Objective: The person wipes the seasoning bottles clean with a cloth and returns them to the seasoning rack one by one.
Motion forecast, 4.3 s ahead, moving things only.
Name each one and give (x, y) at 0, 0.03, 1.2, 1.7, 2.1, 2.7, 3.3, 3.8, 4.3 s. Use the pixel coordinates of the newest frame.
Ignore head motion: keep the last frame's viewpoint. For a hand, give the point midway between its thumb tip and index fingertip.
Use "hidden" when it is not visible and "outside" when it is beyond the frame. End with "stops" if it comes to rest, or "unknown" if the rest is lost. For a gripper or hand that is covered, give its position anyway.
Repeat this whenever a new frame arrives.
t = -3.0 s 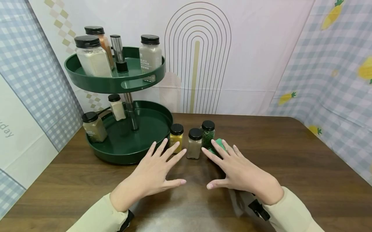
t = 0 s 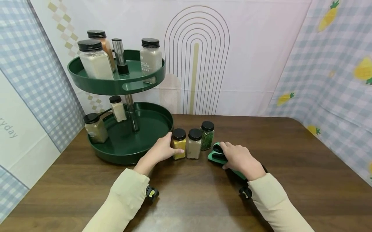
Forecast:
yellow seasoning bottle with black lid: (179, 144) (179, 144) (189, 168) (189, 168) (190, 169) (189, 166) (189, 167) (189, 168) (187, 165)
green cloth with black trim: (221, 157) (221, 157) (228, 155) (209, 152) (207, 156) (214, 167) (201, 155) (205, 160) (217, 165)
left hand: (181, 143) (181, 144) (195, 165) (196, 166) (197, 168) (195, 168) (196, 167) (196, 168) (192, 162)
right hand: (223, 157) (223, 156) (227, 149) (215, 143) (213, 146) (218, 158) (209, 150) (212, 158) (219, 158)

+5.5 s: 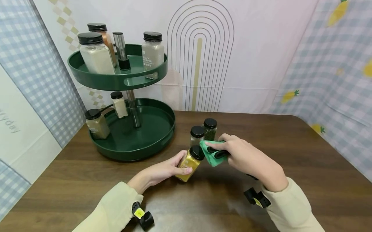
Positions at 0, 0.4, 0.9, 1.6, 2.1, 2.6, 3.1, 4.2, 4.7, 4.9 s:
green cloth with black trim: (214, 153) (213, 145) (204, 152) (219, 164) (206, 150) (208, 156) (216, 159) (215, 159) (207, 146) (199, 154)
right hand: (220, 149) (219, 139) (211, 146) (221, 157) (212, 143) (216, 150) (222, 152) (221, 153) (214, 141) (209, 148)

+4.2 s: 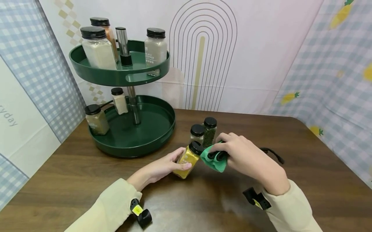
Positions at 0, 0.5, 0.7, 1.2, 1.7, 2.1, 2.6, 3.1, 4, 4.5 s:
green cloth with black trim: (214, 158) (207, 145) (199, 152) (205, 151) (221, 160) (207, 147) (205, 153) (214, 159) (208, 152) (217, 152)
right hand: (221, 152) (214, 140) (209, 146) (213, 144) (225, 153) (215, 141) (215, 147) (223, 152) (213, 147) (225, 147)

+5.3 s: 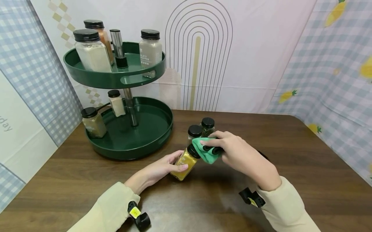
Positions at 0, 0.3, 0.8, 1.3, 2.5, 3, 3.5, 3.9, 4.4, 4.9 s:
green cloth with black trim: (208, 150) (215, 145) (198, 148) (196, 158) (200, 147) (199, 163) (203, 185) (203, 151) (203, 158) (205, 183)
left hand: (191, 160) (189, 158) (188, 153) stops
right hand: (215, 145) (222, 139) (207, 143) (203, 154) (209, 144) (207, 160) (210, 174) (213, 146) (212, 154) (211, 173)

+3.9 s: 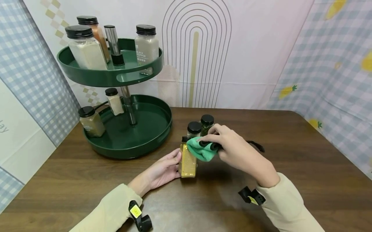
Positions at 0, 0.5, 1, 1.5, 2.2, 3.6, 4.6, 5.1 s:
yellow seasoning bottle with black lid: (188, 159) (188, 157) (188, 157) (189, 161) (188, 155) (189, 167) (188, 163) (188, 163)
green cloth with black trim: (203, 148) (203, 156) (205, 181) (196, 147) (196, 176) (198, 154) (205, 154) (200, 150)
right hand: (213, 143) (212, 151) (211, 171) (205, 144) (205, 170) (206, 152) (209, 149) (208, 147)

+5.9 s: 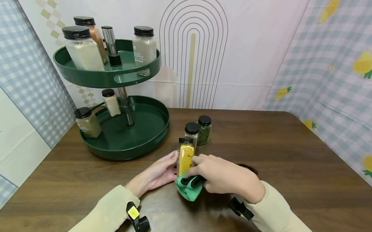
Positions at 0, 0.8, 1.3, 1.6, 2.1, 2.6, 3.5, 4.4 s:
yellow seasoning bottle with black lid: (185, 158) (186, 170) (187, 160) (186, 164) (184, 162) (184, 164) (184, 159) (193, 166)
green cloth with black trim: (190, 186) (193, 157) (192, 193) (204, 156) (200, 150) (199, 155) (197, 186) (192, 151)
left hand: (183, 150) (185, 153) (186, 153) (187, 152) (186, 150) (187, 151) (186, 152) (189, 158)
right hand: (198, 178) (200, 157) (197, 182) (209, 151) (207, 148) (206, 151) (203, 174) (201, 147)

